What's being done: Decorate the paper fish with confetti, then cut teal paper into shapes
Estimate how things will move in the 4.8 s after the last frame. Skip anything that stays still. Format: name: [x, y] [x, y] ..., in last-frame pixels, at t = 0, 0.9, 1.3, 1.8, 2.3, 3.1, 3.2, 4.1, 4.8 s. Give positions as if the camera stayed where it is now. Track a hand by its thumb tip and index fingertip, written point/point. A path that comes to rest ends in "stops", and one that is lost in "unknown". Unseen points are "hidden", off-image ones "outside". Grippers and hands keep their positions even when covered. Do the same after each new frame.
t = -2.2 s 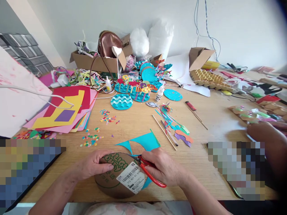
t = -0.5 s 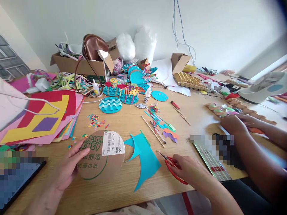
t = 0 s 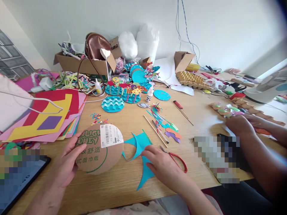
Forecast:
round cardboard disc with teal paper face: [99, 149] [119, 164] [121, 166] stops
thin jagged teal paper offcut: [130, 143] [152, 134] [133, 141] hidden hidden [125, 140] [125, 140] [126, 138] [114, 133]
left hand: [89, 141]/[86, 130] [109, 152]/[111, 140] [135, 143]/[136, 139] [130, 140]/[128, 146] [130, 134]/[133, 140] [126, 130]/[126, 140] [126, 131]/[125, 140] [132, 138]/[129, 145] [116, 126]/[116, 129]
right hand: [151, 161]/[143, 158] [156, 129]/[155, 132] [136, 143]/[140, 148] [144, 144]/[137, 142] [140, 137]/[140, 142] [143, 124]/[141, 131] [141, 125]/[140, 129] [133, 130]/[135, 131] [137, 134]/[134, 135]

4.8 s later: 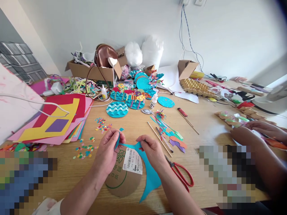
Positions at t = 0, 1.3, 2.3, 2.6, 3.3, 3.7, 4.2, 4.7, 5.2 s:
thin jagged teal paper offcut: [118, 140] [118, 137] [126, 141] [123, 138] [118, 155] [123, 142] [123, 141] [121, 141] [121, 148]
left hand: [121, 133]/[120, 135] [119, 138]/[119, 130] [130, 144]/[129, 151] [127, 141]/[125, 149] [128, 143]/[128, 144] [128, 143]/[128, 142] [132, 138]/[130, 141] [129, 139]/[127, 144] [129, 142]/[126, 144]
right hand: [141, 141]/[137, 142] [141, 136]/[136, 132] [132, 144]/[132, 146] [134, 135]/[136, 140] [146, 124]/[146, 127] [145, 125]/[146, 126] [129, 136]/[132, 138] [134, 129]/[136, 133] [146, 127]/[146, 129]

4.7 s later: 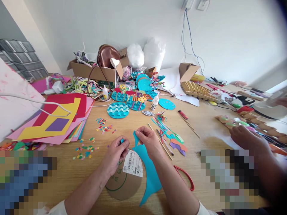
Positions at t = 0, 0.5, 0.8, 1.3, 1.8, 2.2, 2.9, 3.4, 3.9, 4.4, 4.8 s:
thin jagged teal paper offcut: [122, 142] [122, 149] [121, 148] [119, 147] [119, 145] [122, 146] [118, 148] [126, 144] [151, 124] [162, 114] [162, 116]
left hand: [131, 141]/[128, 146] [130, 144]/[127, 146] [125, 143]/[124, 143] [120, 141]/[120, 136] [122, 142]/[124, 136] [124, 142]/[125, 137] [123, 143]/[126, 139] [122, 139]/[130, 137] [122, 140]/[129, 135] [125, 139]/[126, 134] [129, 142]/[130, 141]
right hand: [135, 131]/[137, 135] [147, 129]/[147, 130] [145, 131]/[143, 131] [135, 150]/[130, 148] [122, 152]/[118, 157] [128, 144]/[124, 140] [121, 153]/[118, 151] [129, 148]/[128, 151] [150, 132]/[150, 134] [163, 114]/[165, 114] [171, 116]/[166, 114]

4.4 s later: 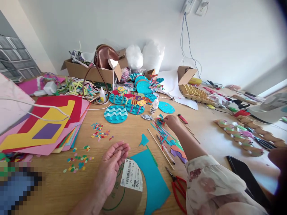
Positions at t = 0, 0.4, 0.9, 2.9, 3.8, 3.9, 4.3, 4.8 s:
round cardboard disc with teal paper face: [123, 188] [123, 188] [123, 188] [120, 196] [119, 201] [121, 206] [111, 201] [122, 173]
left hand: [123, 149]/[124, 142] [128, 153]/[128, 150] [110, 171]/[112, 165] [83, 194]/[89, 178] [80, 199]/[86, 181] [75, 194]/[84, 182] [93, 169]/[109, 161] [110, 168]/[111, 151]
right hand: [163, 118]/[164, 118] [171, 121]/[166, 119] [135, 174]/[131, 166] [142, 167]/[137, 163] [137, 176]/[136, 168] [147, 179]/[144, 178] outside/[127, 214] [144, 166]/[142, 161]

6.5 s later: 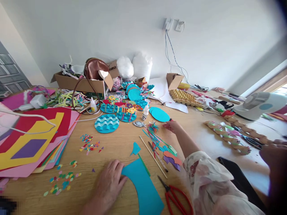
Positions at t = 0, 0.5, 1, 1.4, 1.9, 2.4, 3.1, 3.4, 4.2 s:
large teal paper sheet with curved cutout: [144, 185] [144, 185] [144, 196] [137, 187] [128, 199] [126, 188] [128, 185] [129, 185] [165, 152]
left hand: [124, 175]/[126, 168] [123, 175]/[125, 169] [123, 175]/[125, 167] [107, 169]/[108, 160] [130, 189]/[128, 191] [128, 177]/[123, 178] [120, 171]/[112, 185] [115, 171]/[113, 181] [139, 169]/[131, 175]
right hand: [166, 115]/[165, 116] [149, 186]/[140, 171] [138, 171]/[135, 164] [143, 169]/[141, 166] [135, 163]/[138, 164] [142, 183]/[142, 184] [135, 184]/[145, 191] [137, 182]/[147, 190] [167, 164]/[165, 161]

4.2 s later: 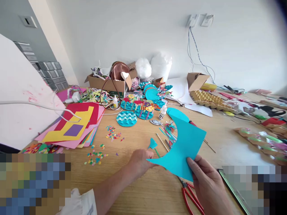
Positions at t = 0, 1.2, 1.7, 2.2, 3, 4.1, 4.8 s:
red-handled scissors: [188, 194] [190, 196] [176, 192] [164, 166] [158, 179] [152, 181] [151, 182]
large teal paper sheet with curved cutout: [185, 146] [136, 148] [131, 143] [136, 151] [124, 137] [126, 142] hidden
left hand: [156, 161]/[149, 164] [139, 149]/[138, 152] [134, 146]/[132, 151] [140, 158]/[138, 162] [129, 145]/[129, 148] [131, 149]/[129, 154] unknown
right hand: [186, 158]/[184, 157] [193, 196]/[195, 202] [165, 190]/[166, 193] [149, 167]/[155, 166] [148, 173]/[152, 184] [144, 172]/[149, 185] [144, 174]/[151, 187]

